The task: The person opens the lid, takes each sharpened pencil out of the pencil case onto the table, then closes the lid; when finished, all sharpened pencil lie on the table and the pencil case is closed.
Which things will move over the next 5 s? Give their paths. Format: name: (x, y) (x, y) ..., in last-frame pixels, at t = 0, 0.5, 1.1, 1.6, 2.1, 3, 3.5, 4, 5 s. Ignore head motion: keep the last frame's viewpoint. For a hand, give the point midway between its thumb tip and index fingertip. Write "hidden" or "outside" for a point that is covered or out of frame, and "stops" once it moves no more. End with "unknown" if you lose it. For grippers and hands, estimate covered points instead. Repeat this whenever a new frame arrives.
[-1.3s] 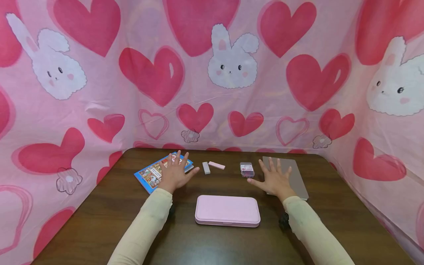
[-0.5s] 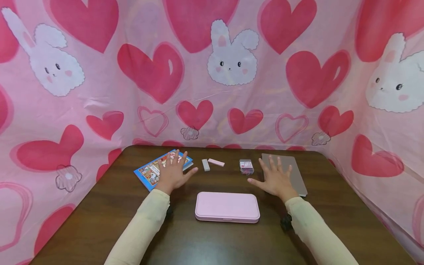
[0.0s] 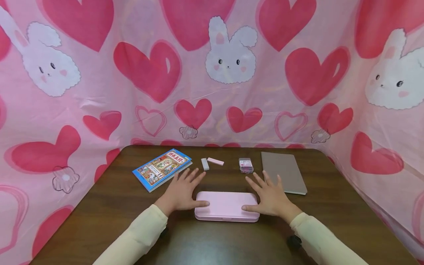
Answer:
pink pencil case: (227, 206) (226, 206) (227, 206) (227, 205) (228, 200) (227, 196) stops
left hand: (205, 188) (205, 208) (205, 206) (204, 204) (203, 201) (203, 204) stops
right hand: (245, 194) (244, 209) (246, 204) (247, 195) (246, 181) (248, 170) (256, 178) (249, 205) (255, 201)

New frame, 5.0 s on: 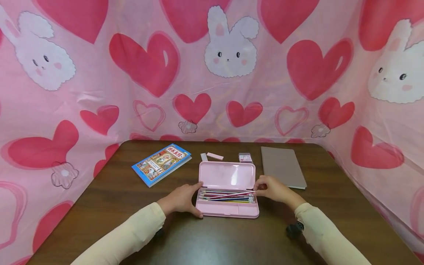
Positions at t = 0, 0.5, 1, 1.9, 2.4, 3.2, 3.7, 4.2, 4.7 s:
red striped pencil: (233, 194) (262, 191) (277, 192) (284, 198) stops
dark blue pencil: (227, 199) (227, 199) (227, 199) (227, 199) (227, 199) (227, 199) (228, 198) (232, 194) (252, 189)
right hand: (255, 196) (283, 193) (304, 196) (305, 199) (280, 192) (252, 197) (252, 201) (257, 196) (276, 193)

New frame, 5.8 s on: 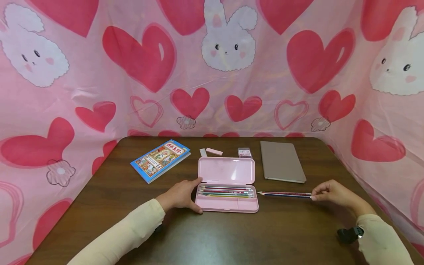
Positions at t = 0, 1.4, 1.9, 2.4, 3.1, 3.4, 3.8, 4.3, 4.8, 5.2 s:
teal pencil: (227, 194) (227, 194) (227, 194) (227, 194) (227, 194) (227, 194) (230, 190) (246, 188) (271, 186) (285, 193)
right hand: (315, 201) (287, 193) (265, 192) (252, 196) (254, 198) (253, 198) (254, 192) (271, 190) (298, 191) (315, 198)

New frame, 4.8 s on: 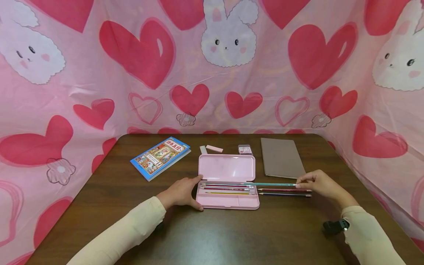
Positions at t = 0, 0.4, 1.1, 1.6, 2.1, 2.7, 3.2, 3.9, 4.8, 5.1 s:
teal pencil: (272, 184) (286, 191) (288, 198) stops
right hand: (299, 188) (316, 195) (319, 201) (318, 202) (314, 199) (287, 189) (266, 186) (252, 195) stops

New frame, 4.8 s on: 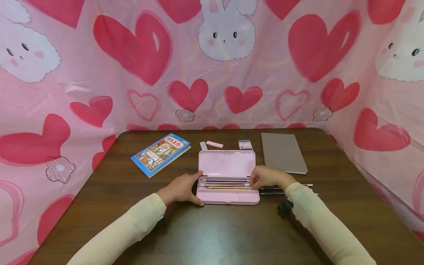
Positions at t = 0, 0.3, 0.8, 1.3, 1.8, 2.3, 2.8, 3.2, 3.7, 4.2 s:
yellow pencil: (229, 188) (229, 187) (233, 183) (253, 182) (277, 180) (281, 182) stops
right hand: (253, 190) (253, 191) (257, 185) (277, 185) (300, 185) (305, 184) (303, 184) (294, 176) (266, 177) (251, 183)

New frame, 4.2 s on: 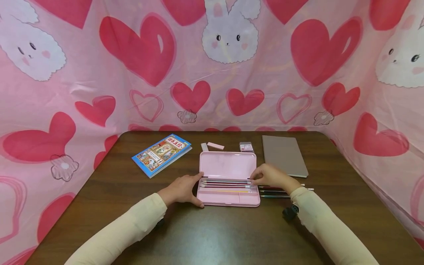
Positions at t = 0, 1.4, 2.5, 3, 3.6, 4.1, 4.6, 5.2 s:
pinkish-red pencil: (227, 186) (230, 185) (270, 188) (287, 196) (288, 200) stops
right hand: (251, 184) (252, 189) (298, 192) (318, 200) (320, 205) (314, 201) (294, 189) (261, 186)

